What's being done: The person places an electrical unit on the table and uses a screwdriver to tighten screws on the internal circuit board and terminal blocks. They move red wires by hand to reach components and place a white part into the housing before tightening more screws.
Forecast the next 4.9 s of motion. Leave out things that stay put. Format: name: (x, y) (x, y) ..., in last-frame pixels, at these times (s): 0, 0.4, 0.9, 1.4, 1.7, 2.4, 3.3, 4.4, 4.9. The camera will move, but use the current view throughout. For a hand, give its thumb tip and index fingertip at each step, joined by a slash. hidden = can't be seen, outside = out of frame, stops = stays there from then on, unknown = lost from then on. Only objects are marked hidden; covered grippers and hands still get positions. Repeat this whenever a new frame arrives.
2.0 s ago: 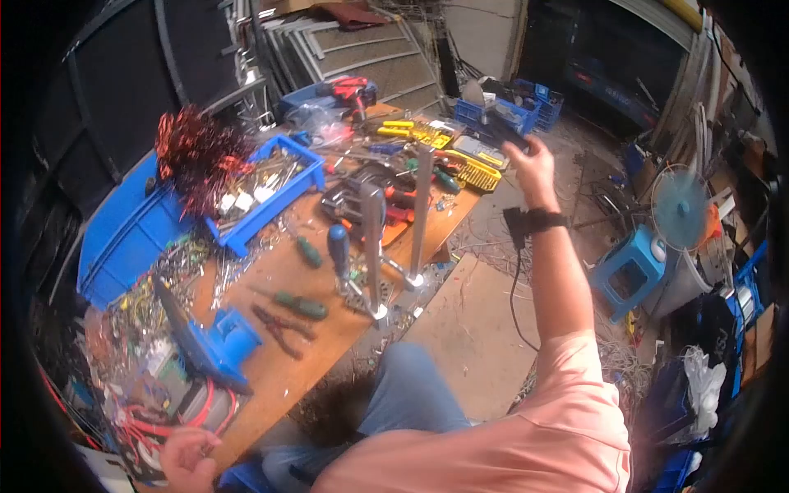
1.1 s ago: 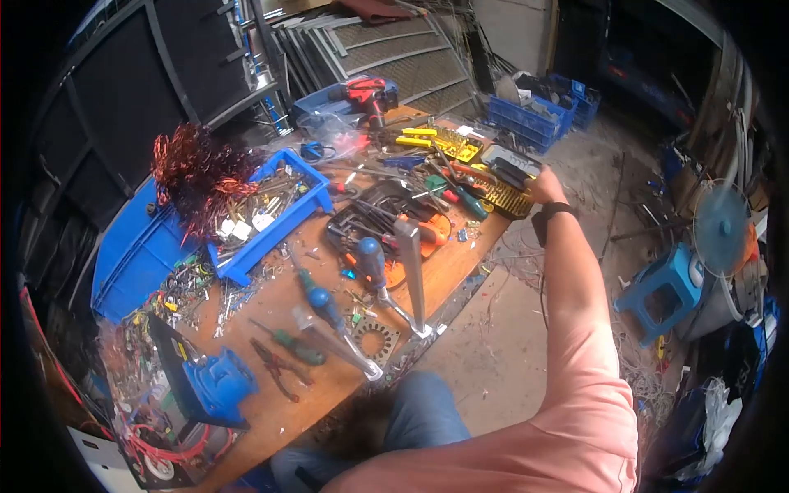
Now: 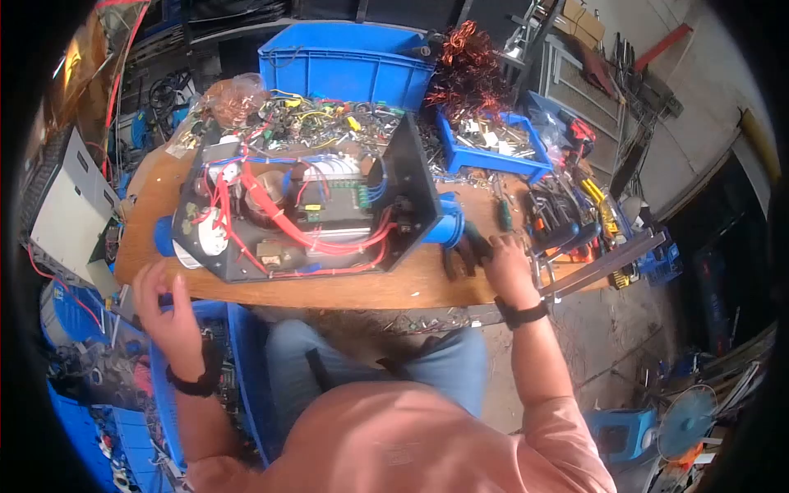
green-handled screwdriver: (477, 243) (478, 243) (539, 201) (440, 144) (421, 139) (412, 141) (395, 134) (406, 138) (403, 134)
left hand: (174, 281)/(161, 264) (188, 228)/(178, 206) (187, 222)/(183, 201) stops
right hand: (486, 260)/(495, 242) (485, 255)/(496, 252) (554, 209)/(566, 193) (453, 122)/(463, 113) (425, 111)/(438, 106) (413, 115)/(434, 112) (372, 118)/(398, 96) (398, 113)/(422, 100) (395, 112)/(414, 97)

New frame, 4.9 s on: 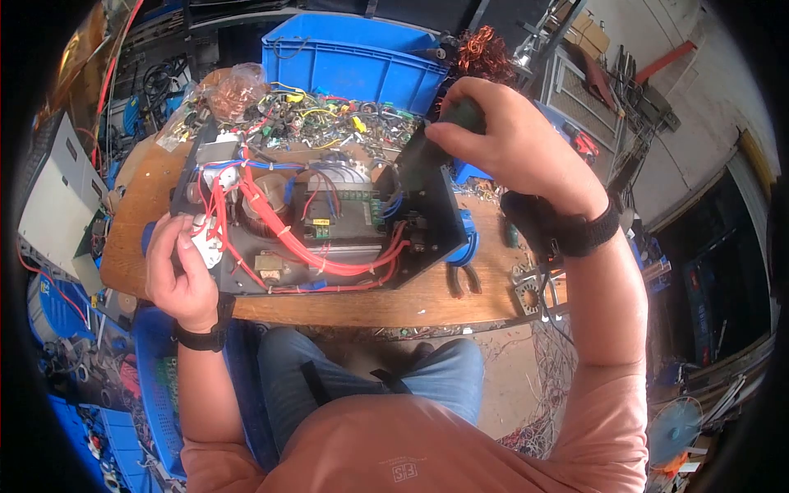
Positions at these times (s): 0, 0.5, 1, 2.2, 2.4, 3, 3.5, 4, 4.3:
green-handled screwdriver: (432, 150) (414, 155) (410, 164) (426, 160) (418, 162) (425, 148) (414, 160) (409, 165) (409, 144)
right hand: (438, 131)/(454, 113) (405, 135)/(422, 114) (415, 139)/(418, 122) (420, 148)/(443, 128) (414, 139)/(441, 123) (438, 150)/(434, 118) (410, 140)/(436, 112) (415, 132)/(429, 117) (407, 134)/(420, 113)

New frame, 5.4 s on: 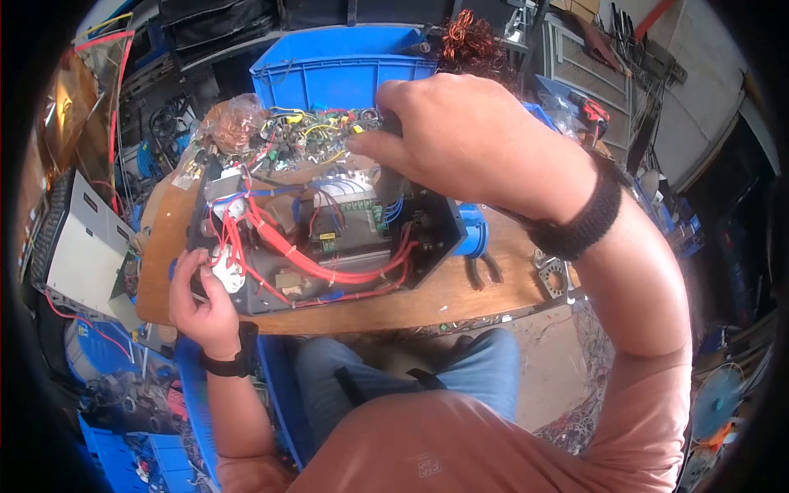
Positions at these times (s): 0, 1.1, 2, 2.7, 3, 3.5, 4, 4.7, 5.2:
green-handled screwdriver: (390, 176) (567, 209) (596, 290) (582, 299) (572, 300) (576, 293) (576, 290) (555, 281) (566, 269)
short blue wires: (393, 211) (393, 211) hidden (387, 137) (266, 109) (128, 249) hidden hidden hidden
left hand: (201, 271)/(196, 253) (331, 218)/(325, 211) (398, 204)/(390, 209) (367, 154)/(356, 167) (241, 136)/(250, 152) (117, 249)/(129, 251) (152, 200)/(147, 195) (182, 261)/(175, 238) (181, 250)/(181, 231)
right hand: (401, 154)/(401, 116) (580, 237)/(602, 189) (604, 312)/(619, 292) (594, 319)/(607, 298) (588, 315)/(596, 297) (595, 301)/(602, 281) (597, 306)/(607, 284) (570, 295)/(583, 273) (579, 285)/(590, 268)

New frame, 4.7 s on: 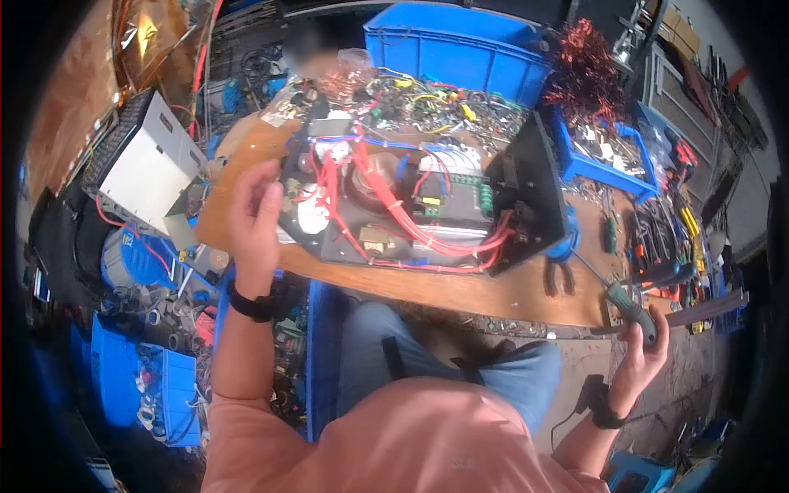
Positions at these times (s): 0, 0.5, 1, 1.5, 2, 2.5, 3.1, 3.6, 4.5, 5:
green-handled screwdriver: (626, 307) (637, 299) (617, 296) (598, 291) (590, 297) (586, 297) (586, 297) (587, 288) (591, 283) (621, 283)
left hand: (272, 187)/(270, 162) (274, 177)/(277, 158) (277, 167)/(282, 150) (277, 166)/(282, 152) (288, 167)/(287, 156) (297, 170)/(294, 160) (298, 170)/(293, 161) (298, 171)/(293, 160) (411, 144)/(407, 129) (327, 156)/(334, 135)
right hand: (636, 324)/(652, 307) (644, 318)/(657, 305) (620, 310)/(636, 298) (600, 312)/(616, 298) (588, 317)/(604, 297) (583, 317)/(598, 297) (583, 318)/(599, 297) (588, 311)/(601, 288) (590, 306)/(601, 286) (619, 302)/(636, 287)

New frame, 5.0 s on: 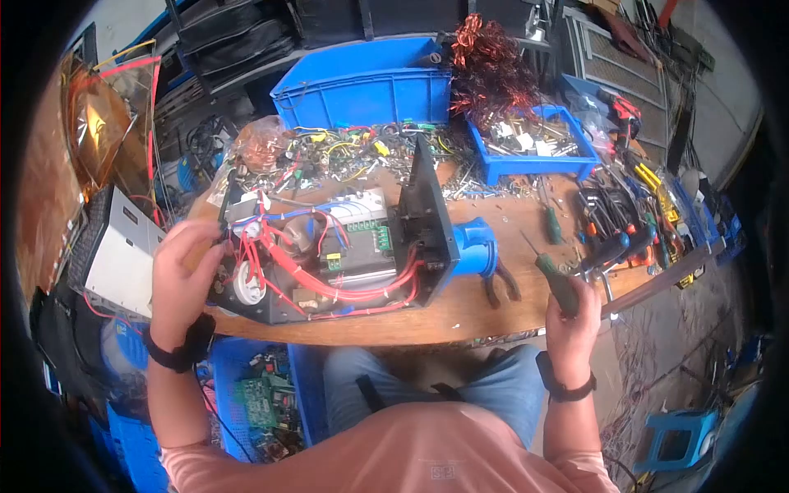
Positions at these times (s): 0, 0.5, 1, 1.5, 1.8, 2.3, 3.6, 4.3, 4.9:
green-handled screwdriver: (555, 280) (538, 226) (380, 152) (364, 147) (366, 144) (368, 148) (350, 162) (357, 153) (358, 154)
left hand: (217, 253)/(217, 235) (195, 281)/(202, 261) (202, 273)/(210, 258) (217, 268)/(215, 260) stops
right hand: (560, 299)/(572, 279) (563, 253)/(593, 215) (378, 140)/(402, 110) (356, 132)/(383, 114) (360, 132)/(381, 115) (360, 132)/(381, 117) (329, 137)/(353, 127) (347, 133)/(370, 121) (349, 140)/(364, 122)

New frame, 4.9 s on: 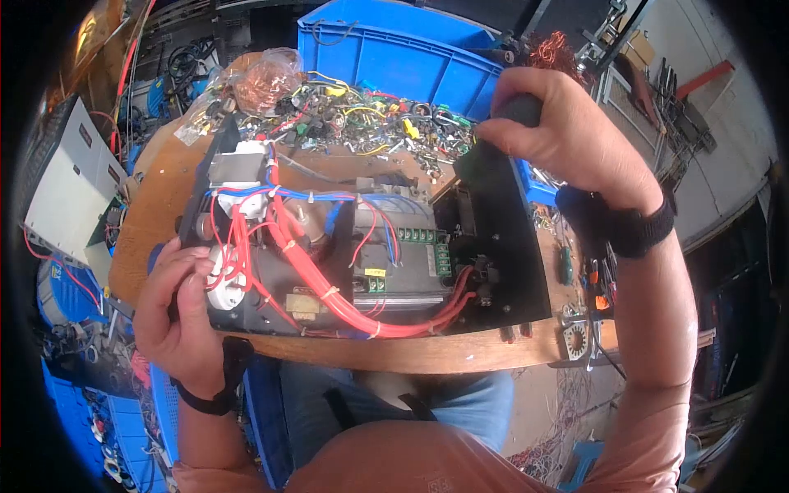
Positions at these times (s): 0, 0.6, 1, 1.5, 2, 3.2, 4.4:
green-handled screwdriver: (485, 153) (465, 143) (464, 147) (470, 152) (479, 157) (473, 147) (479, 153)
right hand: (490, 132)/(500, 113) (461, 113)/(471, 97) (454, 122)/(473, 85) (463, 116)/(484, 96) (485, 126)/(472, 102) (470, 94)/(488, 86) (484, 114)/(497, 87)

